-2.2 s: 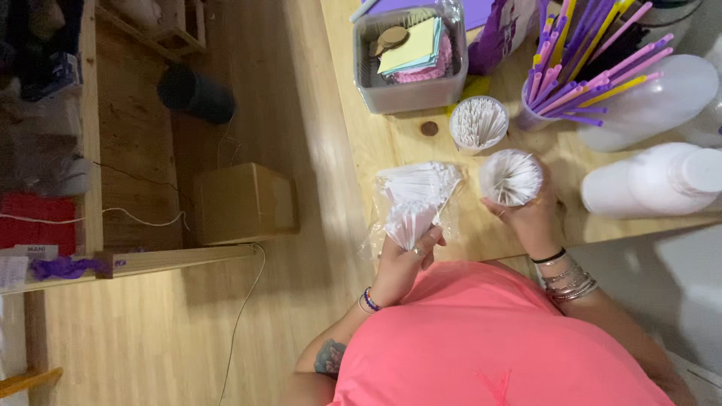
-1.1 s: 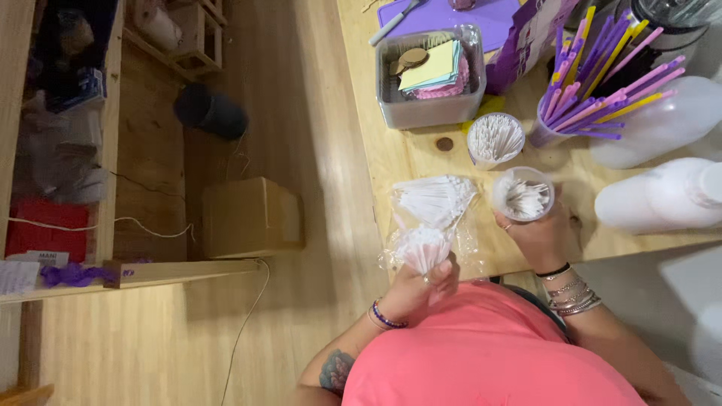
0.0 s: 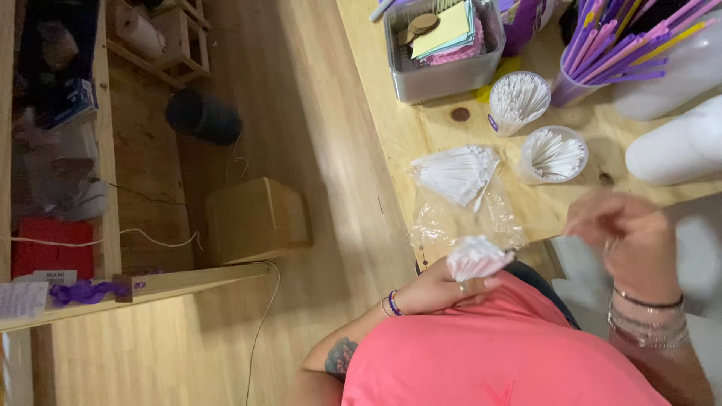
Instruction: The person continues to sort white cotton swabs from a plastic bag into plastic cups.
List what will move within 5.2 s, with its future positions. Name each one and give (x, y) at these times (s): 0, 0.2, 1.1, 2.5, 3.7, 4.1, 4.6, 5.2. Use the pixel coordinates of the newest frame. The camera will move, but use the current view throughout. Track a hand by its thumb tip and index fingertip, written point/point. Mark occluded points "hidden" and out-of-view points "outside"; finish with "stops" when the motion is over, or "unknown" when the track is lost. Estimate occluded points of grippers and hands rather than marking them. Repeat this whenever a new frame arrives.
bunch of white cotton swabs: (476, 259) (460, 246) (514, 209) (488, 198) (495, 205) (486, 197) (493, 196) (507, 201)
left hand: (498, 284)/(521, 254) (488, 264)/(495, 283) (547, 226)/(534, 250) (518, 199)/(504, 224) (523, 215)/(523, 215) (515, 203)/(491, 220) (520, 201)/(504, 222) (543, 218)/(535, 228)
right hand: (572, 222)/(581, 231) (523, 265)/(518, 258) (564, 194)/(566, 190) (566, 156)/(572, 159) (580, 193)/(576, 185) (562, 152)/(559, 133) (528, 197)/(525, 150) (550, 217)/(542, 213)

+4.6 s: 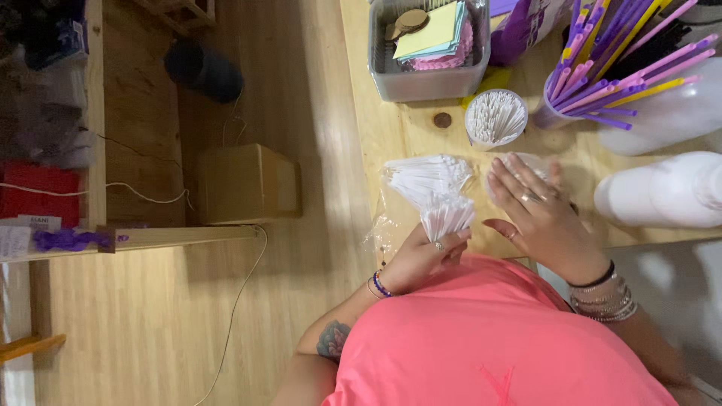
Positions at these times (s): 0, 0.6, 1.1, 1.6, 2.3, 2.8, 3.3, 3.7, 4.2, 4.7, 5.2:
bunch of white cotton swabs: (446, 220) (458, 228) (459, 225) (442, 215) (436, 213) (454, 221) (451, 216) (454, 219) (446, 216) (445, 219) (424, 212)
left hand: (469, 229)/(451, 247) (486, 251)/(479, 258) (481, 240)/(474, 255) (466, 226)/(460, 244) (462, 223)/(459, 239) (480, 240)/(476, 254) (472, 224)/(472, 252) (474, 237)/(468, 247) (469, 236)/(464, 239) (465, 236)/(462, 238) (451, 223)/(450, 237)
right hand: (484, 222)/(489, 176) (493, 251)/(489, 244) (494, 251)/(488, 240) (522, 192)/(518, 192) (530, 189)/(525, 195) (513, 226)/(505, 223) (502, 213)/(513, 210) (511, 219)/(506, 219) (519, 211)/(507, 206) (519, 206)/(515, 209) (534, 204)/(554, 191)

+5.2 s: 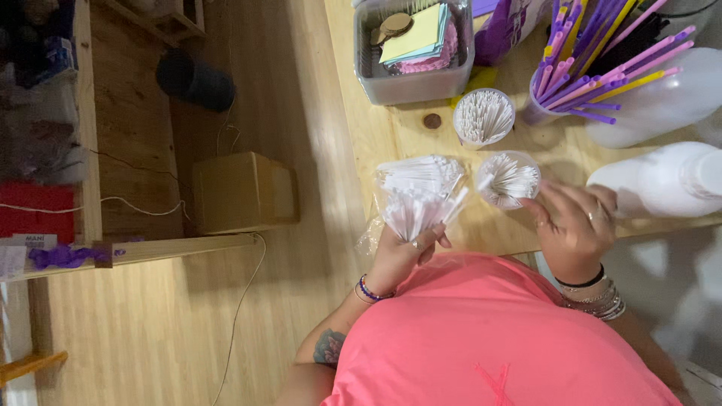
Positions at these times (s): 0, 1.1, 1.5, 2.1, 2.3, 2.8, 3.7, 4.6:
bunch of white cotton swabs: (415, 214) (435, 238) (419, 231) (437, 249) (434, 252) (443, 256) (346, 223) (390, 252)
single white cotton swab: hidden hidden hidden (442, 204) (442, 204) (442, 204) hidden (491, 205)
left hand: (442, 224)/(443, 237) (467, 256)/(462, 258) (442, 241)/(442, 253) (478, 277)/(475, 261) (478, 283)/(475, 264) (471, 282)/(474, 268) (375, 228)/(372, 242) (408, 276)/(414, 277)
right hand: (523, 201)/(542, 188) (469, 241)/(465, 244) (493, 218)/(485, 228) (465, 253)/(466, 257) (466, 247)/(468, 255) (462, 279)/(466, 269) (428, 217)/(451, 216) (499, 205)/(495, 220)

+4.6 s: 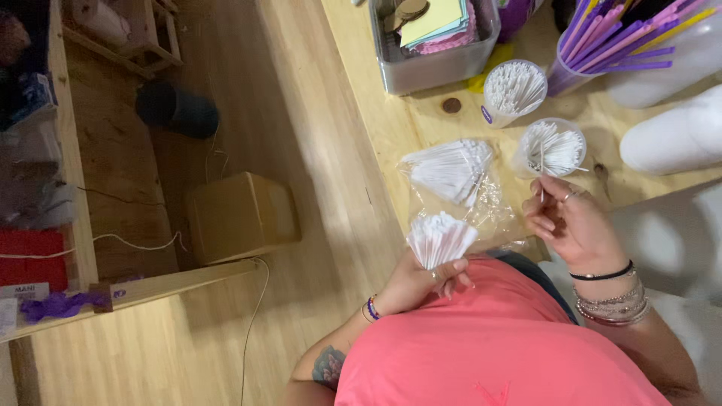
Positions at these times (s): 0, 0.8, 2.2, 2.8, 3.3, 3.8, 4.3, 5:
bunch of white cotton swabs: (439, 240) (450, 228) (468, 207) (479, 220) (491, 213) (491, 212) (451, 207) (461, 205)
left hand: (465, 262)/(469, 263) (484, 243)/(483, 254) (500, 208)/(501, 223) (512, 214)/(519, 227) (528, 222)/(526, 217) (523, 220)/(522, 226) (481, 213)/(487, 216) (485, 217)/(486, 225)
right hand: (542, 178)/(539, 193) (514, 183)/(558, 128) (528, 198)/(579, 125) (531, 197)/(522, 136) (512, 214)/(518, 216) (516, 206)/(525, 212) (538, 173)/(522, 177) (519, 196)/(513, 198)

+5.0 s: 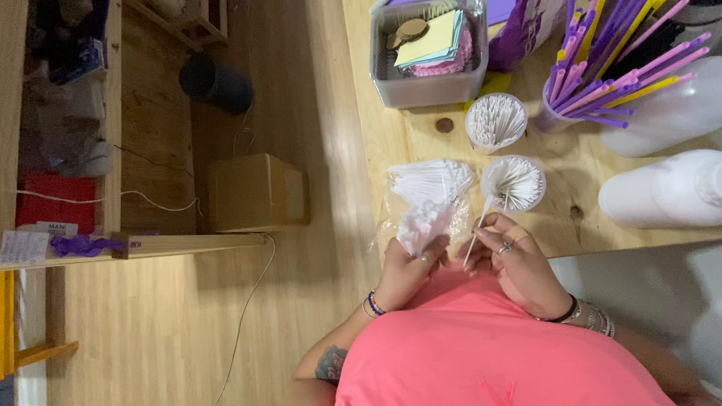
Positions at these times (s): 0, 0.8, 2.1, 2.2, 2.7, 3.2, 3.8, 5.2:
bunch of white cotton swabs: (422, 227) (436, 235) (424, 227) (432, 233) (429, 230) (431, 230) (432, 230) (421, 231)
left hand: (442, 242)/(442, 249) (460, 252)/(457, 257) (448, 241)/(441, 248) (460, 248)/(449, 232) (463, 246)/(457, 242) (462, 242)/(455, 236) (454, 243)/(452, 253) (447, 245)/(444, 247)
right hand: (474, 229)/(470, 229) (466, 241)/(466, 247) (461, 241)/(452, 244) (460, 240)/(463, 234) (459, 241)/(459, 242) (462, 233)/(461, 236) (469, 227)/(468, 240) (460, 230)/(454, 239)

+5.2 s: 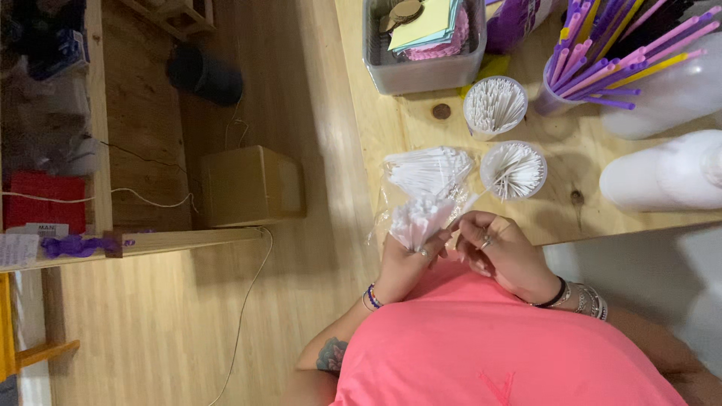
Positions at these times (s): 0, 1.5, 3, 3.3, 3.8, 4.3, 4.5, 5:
bunch of white cotton swabs: (420, 222) (429, 225) (435, 230) (431, 228) (414, 221) (432, 229) (417, 223) (436, 233)
single white cotton swab: hidden hidden hidden hidden hidden (475, 221) (468, 239) hidden
left hand: (447, 236)/(444, 238) (455, 238)/(454, 245) (464, 247)/(455, 256) (454, 243)/(451, 254) (434, 234)/(439, 247) (451, 243)/(450, 256) (437, 234)/(439, 247) (460, 247)/(456, 262)
right hand: (459, 221)/(453, 230) (459, 233)/(461, 235) (457, 231)/(461, 232) (471, 222)/(476, 235) (501, 191)/(487, 202) (465, 225)/(469, 235) (472, 221)/(471, 234) (460, 235)/(464, 244)

